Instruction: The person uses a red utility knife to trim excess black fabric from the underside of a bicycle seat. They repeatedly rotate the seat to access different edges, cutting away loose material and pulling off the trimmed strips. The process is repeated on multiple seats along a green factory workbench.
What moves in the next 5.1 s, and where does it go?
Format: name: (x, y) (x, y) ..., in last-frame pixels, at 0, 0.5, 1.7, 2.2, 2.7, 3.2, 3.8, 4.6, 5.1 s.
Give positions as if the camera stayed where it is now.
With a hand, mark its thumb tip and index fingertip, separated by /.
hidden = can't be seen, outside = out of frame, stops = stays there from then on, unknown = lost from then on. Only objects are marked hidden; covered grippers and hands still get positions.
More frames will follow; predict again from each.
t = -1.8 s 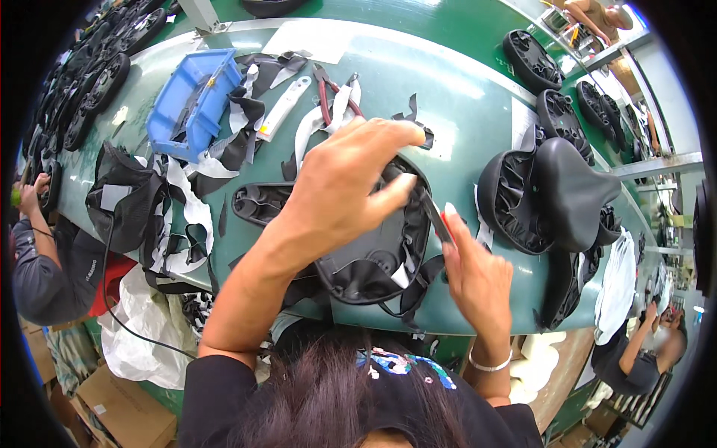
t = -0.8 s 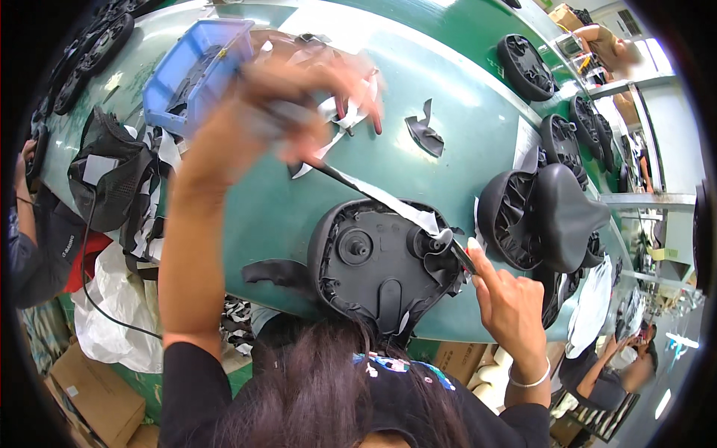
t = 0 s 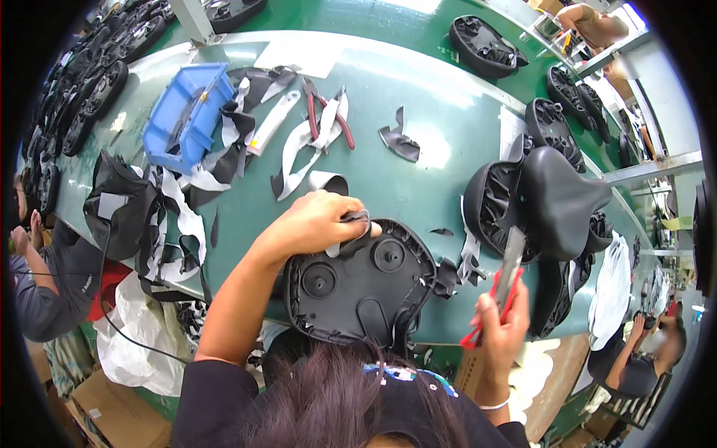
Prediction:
red utility knife: (502, 289) (499, 56) (442, 245) (427, 222) (449, 261) (411, 267) (417, 214) (438, 268) (447, 282)
black bicycle seat: (358, 286) outside outside stops
black bicycle seat: (485, 47) (468, 31) (362, 214) (339, 249) (325, 259) (323, 273) (348, 234) (358, 284) (364, 280)
black and white fabric strip: (350, 218) (351, 250) hidden hidden hidden hidden hidden hidden hidden
black and white fabric strip: hidden hidden hidden hidden hidden (358, 250) (371, 192) (241, 221) (372, 167)
left hand: (360, 219)/(361, 206) (374, 237)/(399, 229) (365, 153)/(360, 142) (301, 207)/(286, 182) (384, 245)/(354, 244) (364, 177)/(376, 212) (349, 181)/(334, 179) (133, 160)/(157, 195) (354, 76)/(343, 123)
right hand: (486, 295)/(505, 271) (488, 54)/(493, 53) (453, 278)/(449, 238) (426, 239)/(448, 198) (442, 280)/(451, 242) (418, 295)/(422, 253) (436, 242)/(428, 206) (459, 287)/(443, 251) (460, 307)/(453, 267)

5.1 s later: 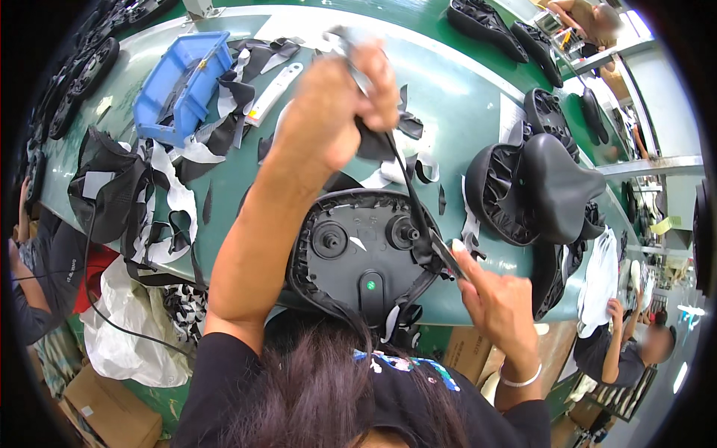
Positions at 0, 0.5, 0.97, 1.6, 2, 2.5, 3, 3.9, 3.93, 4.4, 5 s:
red utility knife: (449, 260) (423, 310) (574, 124) (455, 23) (465, 205) (445, 239) (422, 212) (422, 253) (425, 252) (426, 247) (441, 226)
black bicycle seat: (365, 258) (358, 253) (357, 30) outside stops
black bicycle seat: (484, 25) (484, 25) (484, 25) outside (384, 192) (356, 208) (335, 236) (344, 231) (346, 229) (340, 213) (356, 238)
black and white fabric strip: (387, 134) (102, 165) (290, 77) (389, 149) hidden hidden hidden hidden hidden hidden hidden
black and white fabric strip: hidden hidden hidden hidden hidden hidden hidden (318, 140) (321, 147) (336, 98) (138, 141)
left hand: (374, 42)/(359, 87) (136, 123)/(165, 111) (317, 81)/(319, 96) (384, 110)/(402, 132) (372, 104)/(382, 117) (361, 120)/(352, 112) (284, 154)/(279, 149) (333, 123)/(352, 137) (336, 129)/(352, 140) (353, 91)/(346, 108) (103, 106)/(139, 139)
right hand: (462, 285)/(457, 245) (427, 324)/(435, 283) (549, 112)/(558, 101) (444, 15)/(451, 18) (450, 213)/(454, 194) (452, 266)/(450, 230) (416, 234)/(440, 190) (430, 284)/(433, 243) (430, 278)/(434, 238) (439, 264)/(436, 225) (467, 247)/(448, 214)

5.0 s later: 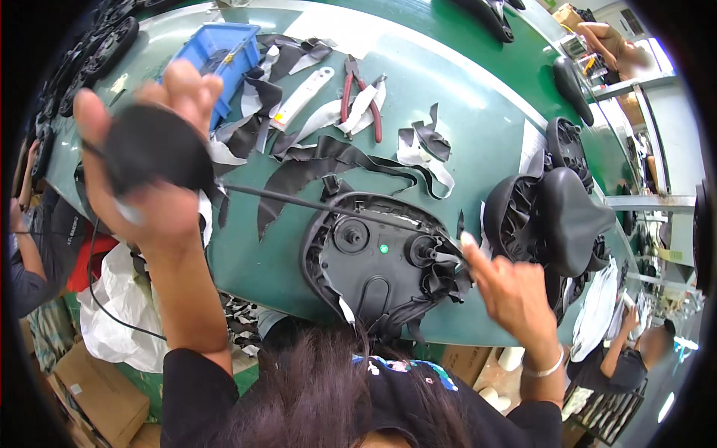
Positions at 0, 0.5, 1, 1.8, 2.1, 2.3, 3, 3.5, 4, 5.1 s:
red utility knife: (459, 251) (451, 227) (416, 336) (561, 66) (480, 7) outside (530, 239) (461, 252) (424, 309) (431, 246)
black bicycle seat: (379, 260) (365, 258) (367, 272) outside outside stops
black bicycle seat: (487, 16) (487, 16) (487, 16) (487, 16) (487, 16) outside (475, 112) (365, 234) (348, 255) (356, 258)
black and white fabric strip: (157, 151) (435, 161) (48, 251) hidden hidden hidden hidden hidden hidden hidden
left hand: (114, 106)/(158, 150) (425, 137)/(427, 162) (68, 176)/(80, 170) (408, 91)/(408, 92) (447, 156)/(438, 156) (454, 162)/(446, 160) (451, 137)/(426, 106) (373, 169)/(370, 164) (325, 196)/(323, 195) (384, 164)/(388, 192)
right hand: (481, 274)/(468, 240) (463, 251)/(452, 214) (416, 354)/(431, 317) (545, 62)/(554, 54) (463, 9)/(478, 6) (447, 5)/outside (523, 232)/(512, 215) (471, 265)/(467, 238) (422, 328)/(439, 294) (441, 280)/(439, 241)

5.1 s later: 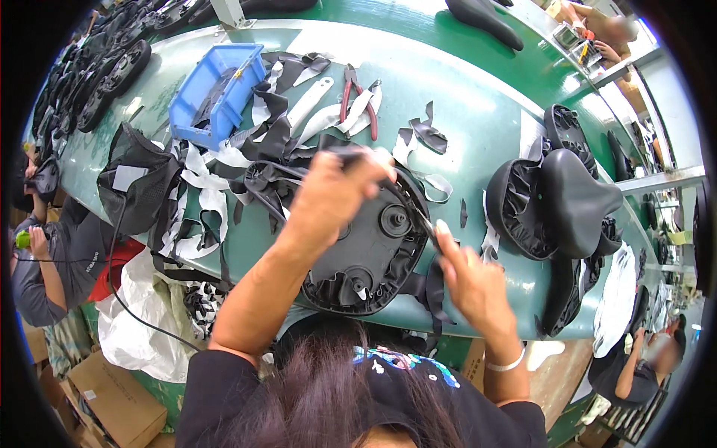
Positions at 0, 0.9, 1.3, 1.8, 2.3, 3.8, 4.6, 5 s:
red utility knife: (432, 233) (430, 193) (470, 244) (455, 234) (488, 248) outside (485, 203) (454, 212)
black bicycle seat: (356, 241) (392, 253) (392, 253) (385, 207) (382, 224) outside stops
black bicycle seat: (484, 20) (484, 20) (484, 20) (484, 20) (484, 20) outside (384, 195) (376, 203)
black and white fabric strip: (356, 157) (317, 196) (273, 72) hidden hidden hidden hidden hidden
left hand: (373, 151)/(380, 177) (305, 197)/(352, 223) (204, 102)/(216, 85) (367, 222)/(338, 182) (375, 270)/(342, 226) (447, 156)/(443, 149) (334, 138)/(353, 138) (387, 138)/(373, 141)
right hand: (446, 267)/(439, 227) (472, 204)/(445, 185) (488, 265)/(476, 228) (457, 257)/(464, 220) (458, 262)/(495, 223) outside (474, 210)/(481, 195) (470, 235)/(463, 203)

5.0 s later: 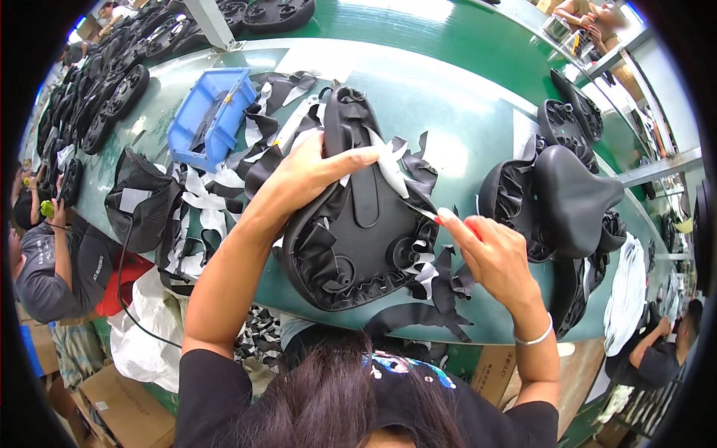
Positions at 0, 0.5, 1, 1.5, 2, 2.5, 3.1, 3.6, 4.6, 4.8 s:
red utility knife: (444, 222) (452, 297) (463, 205) (419, 244) (421, 235) (407, 198) (423, 231) (429, 306) (404, 226) (411, 249)
black bicycle seat: (358, 218) (343, 250) (345, 254) (330, 259) (344, 232) (337, 263) (333, 264) (335, 282) (334, 241) (334, 243)
black and white fabric strip: hidden hidden (426, 219) (334, 189) (356, 154) (312, 243) (359, 194) (247, 152) hidden hidden
left hand: (367, 154)/(359, 156) (313, 201)/(304, 191) (345, 247)/(332, 199) (366, 192)/(371, 194) (361, 148)/(351, 146) (283, 204)/(326, 240) (357, 198)/(345, 197) (162, 110)/(182, 113) (370, 228)/(364, 227) (350, 206)/(349, 221)
right hand: (462, 243)/(451, 212) (442, 305)/(462, 269) (435, 226)/(448, 191) (432, 277)/(427, 237) (433, 261)/(427, 217) (438, 205)/(402, 190) (448, 250)/(426, 215) (429, 330)/(437, 290) (429, 252)/(419, 208) (434, 271)/(419, 230)

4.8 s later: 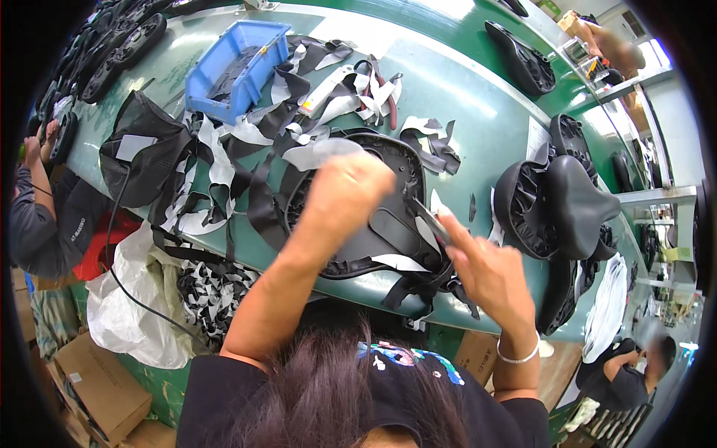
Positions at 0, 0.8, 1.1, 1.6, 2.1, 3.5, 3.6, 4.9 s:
red utility knife: (435, 226) (483, 273) (465, 271) (448, 269) (482, 300) (532, 199) (534, 103) (479, 226)
black bicycle seat: (364, 211) (382, 243) (388, 243) (385, 248) (399, 265) outside outside outside
black bicycle seat: (523, 59) (523, 59) (523, 59) (523, 59) (523, 59) (523, 59) (523, 59) (413, 169)
left hand: (385, 175)/(380, 190) (438, 251)/(402, 251) (436, 251)/(404, 254) (415, 248)/(399, 255) (424, 272)/(419, 269) (357, 57)/(347, 61) (442, 129)/(431, 107) (412, 125)/(401, 125)
right hand: (454, 251)/(447, 209) (479, 289)/(498, 253) (469, 287)/(484, 251) (453, 285)/(461, 248) (472, 317)/(484, 283) (522, 193)/(532, 180) (511, 90)/(523, 83) (479, 247)/(489, 210)

